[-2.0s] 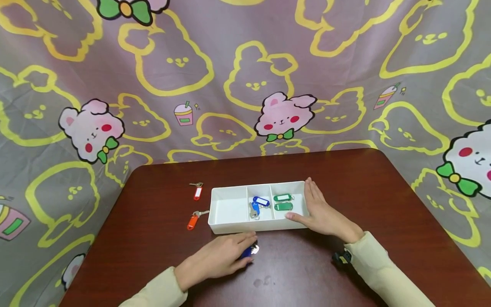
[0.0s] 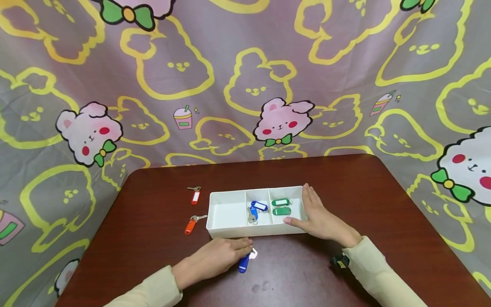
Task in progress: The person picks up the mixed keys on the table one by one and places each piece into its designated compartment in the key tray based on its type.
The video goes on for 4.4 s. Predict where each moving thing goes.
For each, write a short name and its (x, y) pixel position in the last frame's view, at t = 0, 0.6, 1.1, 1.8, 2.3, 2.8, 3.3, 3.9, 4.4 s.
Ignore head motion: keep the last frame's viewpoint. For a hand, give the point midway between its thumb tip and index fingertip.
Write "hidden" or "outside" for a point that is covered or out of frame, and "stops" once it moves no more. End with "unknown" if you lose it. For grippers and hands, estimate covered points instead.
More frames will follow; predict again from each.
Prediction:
key with blue tag: (246, 260) (246, 261) (245, 261) (242, 261) (242, 263) (243, 262) (251, 255) (251, 245) (250, 239)
left hand: (247, 252) (248, 254) (245, 255) (245, 256) (245, 255) (245, 255) (249, 252) (249, 244) (249, 235)

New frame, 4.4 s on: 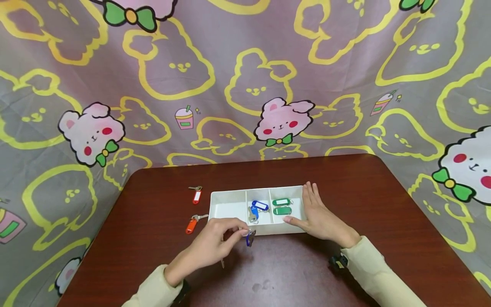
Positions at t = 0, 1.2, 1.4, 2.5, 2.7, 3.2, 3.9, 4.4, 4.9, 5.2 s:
key with blue tag: (250, 238) (252, 218) (251, 216) (257, 201) (259, 198) (259, 196) stops
left hand: (249, 234) (249, 213) (249, 210) (257, 193) (259, 191) stops

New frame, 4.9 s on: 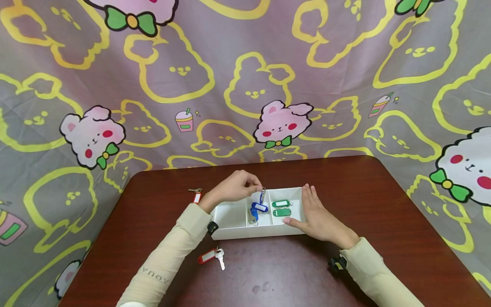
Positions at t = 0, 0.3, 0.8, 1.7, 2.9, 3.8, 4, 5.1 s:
key with blue tag: (262, 196) (262, 197) (260, 207) (255, 212) stops
left hand: (261, 191) (261, 191) (259, 193) (258, 202) (245, 222) (228, 233) (228, 237) (223, 258)

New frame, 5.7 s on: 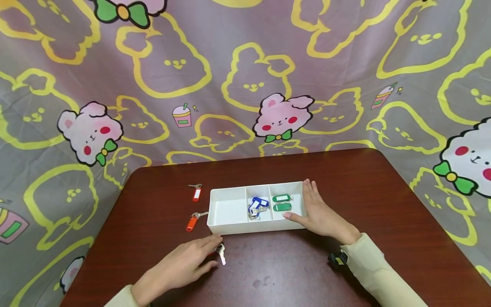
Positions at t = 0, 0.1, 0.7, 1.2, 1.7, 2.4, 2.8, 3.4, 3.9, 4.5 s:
key with red tag: (221, 253) (221, 253) (221, 253) (221, 253) (220, 254) (217, 256) stops
left hand: (219, 251) (218, 250) (216, 251) (217, 250) (217, 248) (214, 253) (214, 253) (207, 253) (206, 251) (215, 249)

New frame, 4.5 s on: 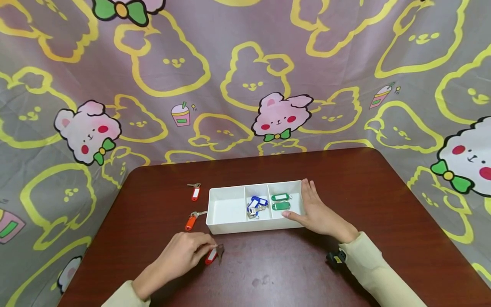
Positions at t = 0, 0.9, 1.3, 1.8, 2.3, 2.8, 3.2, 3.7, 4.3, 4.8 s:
key with red tag: (214, 254) (218, 245) (220, 244) (221, 239) (221, 228) (221, 221) (219, 216) (221, 212) (223, 202) (224, 197)
left hand: (214, 249) (216, 243) (218, 240) (218, 236) (218, 226) (218, 220) (216, 213) (217, 208) (221, 196) (224, 191)

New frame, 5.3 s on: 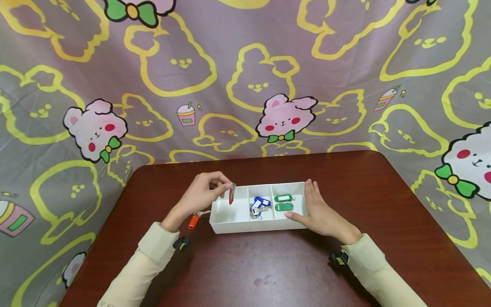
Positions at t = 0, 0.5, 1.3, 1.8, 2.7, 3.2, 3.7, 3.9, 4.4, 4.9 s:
key with red tag: (232, 194) (235, 192) (238, 190) (238, 193) (242, 193) (237, 207) stops
left hand: (231, 188) (236, 185) (239, 182) (239, 185) (242, 188) (240, 188) (236, 190) (235, 191) (229, 193) (222, 194)

